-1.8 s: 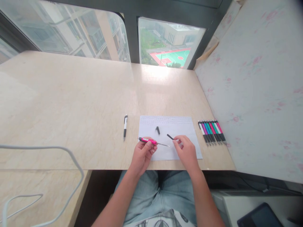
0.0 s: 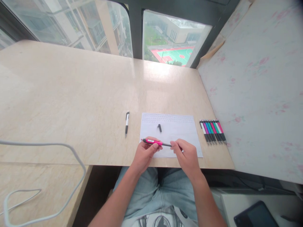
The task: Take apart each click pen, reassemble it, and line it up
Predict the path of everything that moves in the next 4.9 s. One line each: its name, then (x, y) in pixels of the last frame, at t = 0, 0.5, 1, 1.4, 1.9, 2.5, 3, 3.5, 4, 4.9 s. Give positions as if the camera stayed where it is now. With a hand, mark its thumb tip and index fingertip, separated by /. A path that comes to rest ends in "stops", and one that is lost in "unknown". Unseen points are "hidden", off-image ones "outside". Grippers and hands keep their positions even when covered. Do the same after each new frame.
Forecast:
black rubber pen grip: (160, 128) (160, 128) (160, 128) (160, 128) (160, 128) (160, 128) (160, 128) (178, 138) (183, 146) (166, 142)
right hand: (173, 143)/(172, 151) (174, 143)/(174, 153) (173, 145)/(172, 150) (173, 145)/(172, 149) (171, 145)/(172, 151) (170, 144)/(171, 150) (162, 132)/(163, 131) (179, 142)/(179, 141) (186, 149)/(183, 146) (167, 137)/(163, 133)

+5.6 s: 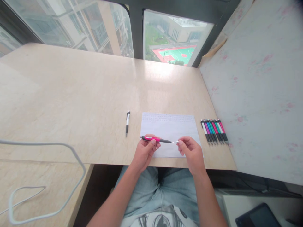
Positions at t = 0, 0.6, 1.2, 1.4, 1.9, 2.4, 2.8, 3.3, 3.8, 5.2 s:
pink click pen: (152, 139) (153, 140) (155, 141) (155, 142) (156, 142) (156, 142) (157, 141) (157, 141) (165, 144) (190, 139)
black rubber pen grip: (165, 141) (168, 142) (169, 143) (170, 146) (170, 147) (169, 148) (170, 147) (168, 151) (164, 159) (183, 146)
silver pen tip cone: (178, 143) (174, 143) (174, 145) hidden hidden hidden hidden hidden hidden (176, 150)
left hand: (156, 140)/(156, 139) (158, 141)/(158, 139) (159, 143)/(160, 141) (160, 143)/(160, 142) (161, 144)/(161, 142) (160, 144)/(160, 142) (161, 144)/(160, 142) (161, 144)/(161, 141) (167, 149)/(164, 147) (161, 144)/(163, 147)
right hand: (178, 141)/(177, 141) (175, 145)/(173, 144) (175, 145)/(173, 147) (178, 144)/(173, 154) (176, 145)/(172, 155) (175, 147)/(173, 160) (174, 149)/(171, 152) (169, 154)/(167, 155) (165, 155)/(165, 141) (187, 141)/(199, 131)

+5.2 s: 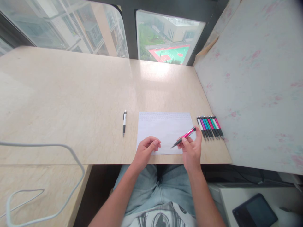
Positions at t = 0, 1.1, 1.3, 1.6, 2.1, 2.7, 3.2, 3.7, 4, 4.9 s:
pink click pen: (186, 136) (190, 135) (189, 135) (189, 135) (186, 127) (171, 121) (168, 122) (170, 122) (169, 122) (175, 120)
black rubber pen grip: (178, 143) (181, 141) (180, 141) (180, 140) (177, 133) hidden hidden hidden hidden hidden
silver pen tip cone: (172, 147) (176, 144) (175, 146) (175, 145) (172, 136) hidden hidden hidden hidden (160, 119)
right hand: (183, 138)/(195, 127) (188, 136)/(201, 126) (186, 137)/(201, 126) (186, 136)/(201, 125) (180, 129)/(185, 125) (160, 115)/(159, 122) (158, 116)/(159, 124) (160, 116)/(160, 124) (160, 116)/(160, 124) (164, 115)/(162, 122)

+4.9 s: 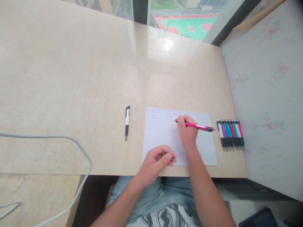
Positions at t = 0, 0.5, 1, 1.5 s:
pink click pen: (195, 125) (201, 126) (219, 144) (221, 138)
black rubber pen grip: hidden (193, 138) (207, 153) hidden
silver pen tip cone: (174, 120) (190, 142) (203, 157) hidden
left hand: (172, 154)/(175, 159) (172, 154)/(174, 156) (172, 151)/(172, 152) (170, 149)/(170, 149)
right hand: (180, 116)/(177, 124) (193, 126)/(203, 113) (213, 144)/(227, 131) (214, 142)/(227, 129)

